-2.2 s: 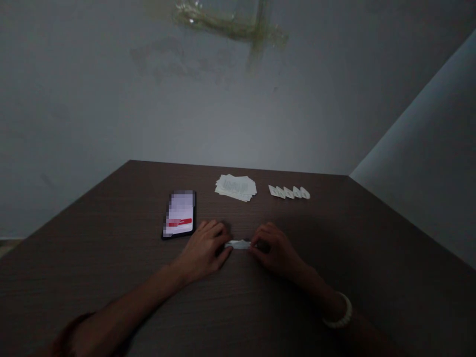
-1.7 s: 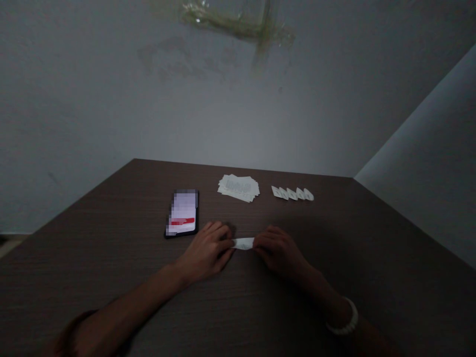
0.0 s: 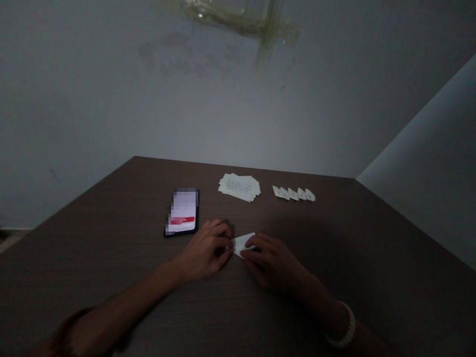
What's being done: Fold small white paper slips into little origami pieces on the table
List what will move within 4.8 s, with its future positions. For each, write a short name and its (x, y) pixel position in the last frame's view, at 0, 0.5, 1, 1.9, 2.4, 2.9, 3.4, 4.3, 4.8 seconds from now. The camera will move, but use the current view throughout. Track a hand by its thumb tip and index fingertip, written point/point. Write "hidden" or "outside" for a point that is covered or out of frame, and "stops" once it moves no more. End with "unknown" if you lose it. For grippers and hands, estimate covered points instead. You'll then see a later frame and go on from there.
left hand: (231, 251)/(231, 256) (230, 249)/(232, 254) (232, 251)/(233, 252) (227, 246)/(232, 248) (228, 246)/(232, 249) (227, 247)/(233, 248) (228, 246)/(233, 248) (236, 260)/(242, 251) (235, 256)/(237, 256)
right hand: (249, 262)/(243, 261) (250, 266)/(236, 263) (250, 266)/(236, 262) (250, 268)/(237, 262) (251, 267)/(236, 260) (250, 266)/(236, 260) (262, 245)/(251, 236) (257, 246)/(249, 237) (255, 247)/(249, 244)

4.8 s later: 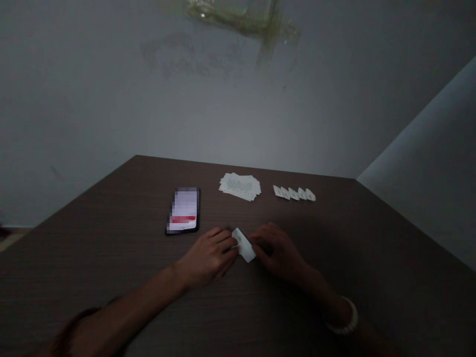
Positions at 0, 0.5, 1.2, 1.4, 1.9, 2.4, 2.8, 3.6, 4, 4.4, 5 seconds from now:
left hand: (236, 255)/(238, 255) (236, 257)/(238, 258) (237, 254)/(239, 254) (236, 258)/(239, 258) (237, 270)/(243, 263) (238, 280)/(249, 265) (239, 280)/(251, 265) (240, 279)/(252, 261) stops
right hand: (256, 247)/(250, 243) (254, 259)/(249, 257) (254, 258)/(248, 255) (255, 257)/(250, 258) (255, 255)/(251, 257) (256, 254)/(253, 254) (253, 249)/(253, 251) (253, 249)/(253, 249) (261, 254)/(255, 254) (262, 259)/(252, 256) (262, 259)/(251, 257)

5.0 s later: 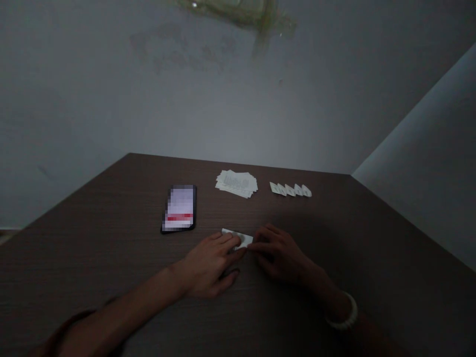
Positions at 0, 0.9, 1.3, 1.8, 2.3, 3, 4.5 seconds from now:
left hand: (238, 274)/(250, 253) (231, 248)/(246, 243) (229, 244)/(237, 231) (234, 243)/(234, 241) (234, 241)/(237, 245) (229, 244)/(225, 250) (232, 246)/(231, 245)
right hand: (259, 255)/(248, 253) (254, 242)/(253, 243) (254, 242)/(248, 228) (253, 241)/(251, 239) (252, 242)/(245, 243) (246, 244)/(245, 244) (252, 247)/(250, 239)

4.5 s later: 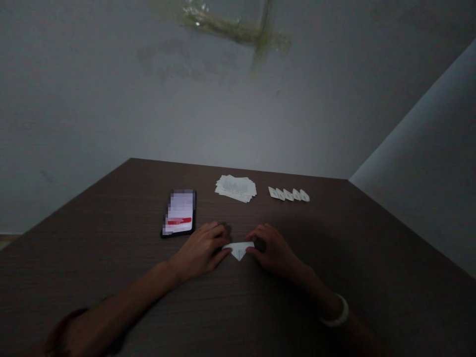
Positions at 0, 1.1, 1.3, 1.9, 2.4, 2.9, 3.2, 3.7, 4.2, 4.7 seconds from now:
left hand: (230, 250)/(229, 249) (230, 248)/(233, 251) (230, 249)/(232, 253) (229, 246)/(232, 248) (229, 251)/(235, 252) (232, 252)/(236, 251) (232, 250)/(238, 249) (229, 246)/(237, 242) (230, 249)/(234, 254) (224, 261)/(223, 267)
right hand: (250, 251)/(248, 243) (246, 249)/(242, 252) (249, 246)/(244, 252) (251, 248)/(251, 250) (243, 256)/(241, 247) (243, 257)/(244, 247) (242, 257)/(239, 252) (242, 257)/(237, 254) stops

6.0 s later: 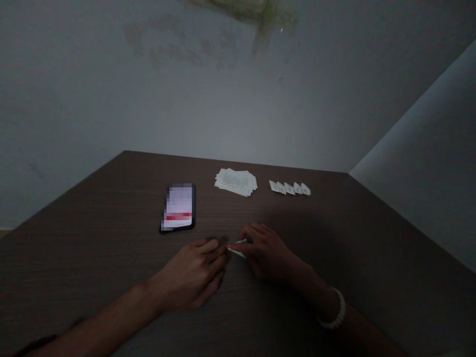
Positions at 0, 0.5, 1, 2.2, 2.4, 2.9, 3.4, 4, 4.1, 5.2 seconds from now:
small folded white paper slip: (237, 249) (231, 259) (230, 257) (232, 247) (232, 246) (232, 250) (230, 251) (228, 248) stops
left hand: (222, 273)/(230, 264) (229, 273)/(234, 249) (224, 271)/(232, 248) (221, 260)/(228, 253) (220, 255)/(226, 252) (220, 255)/(220, 260) (218, 252)/(220, 257) (216, 246)/(217, 249) (216, 243)/(217, 247) (212, 240)/(214, 241)
right hand: (246, 252)/(230, 248) (246, 256)/(238, 256) (248, 261)/(240, 262) (242, 253)/(241, 251) (242, 251)/(242, 252) (238, 254)/(240, 256) (240, 256)/(233, 258) (242, 260)/(228, 259) (241, 260)/(227, 260) (240, 266)/(223, 255)

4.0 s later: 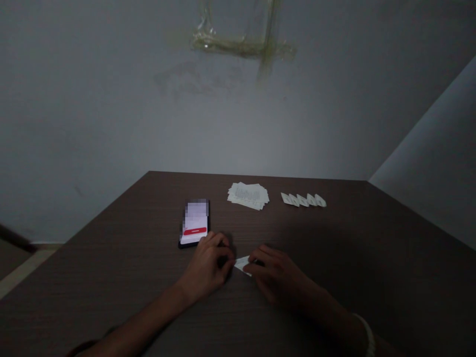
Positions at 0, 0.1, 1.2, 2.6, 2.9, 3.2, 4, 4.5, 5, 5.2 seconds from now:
small folded white paper slip: (243, 264) (242, 265) (240, 263) (245, 256) (246, 258) (246, 257) (244, 254) (244, 257) (247, 266) (247, 266)
left hand: (231, 261)/(233, 264) (231, 258)/(233, 262) (227, 255)/(229, 256) (233, 254)/(234, 258) (237, 257)/(233, 263) (236, 255)/(234, 262) (236, 250)/(238, 251) (238, 253)/(242, 252) (242, 258)/(249, 255) (241, 261)/(249, 258)
right hand: (258, 276)/(244, 275) (257, 276)/(243, 275) (256, 283)/(238, 270) (259, 256)/(261, 260) (259, 256)/(260, 261) (260, 254)/(261, 258) (254, 263)/(254, 264) (254, 263)/(252, 262) (253, 263)/(247, 261) (254, 262)/(248, 260)

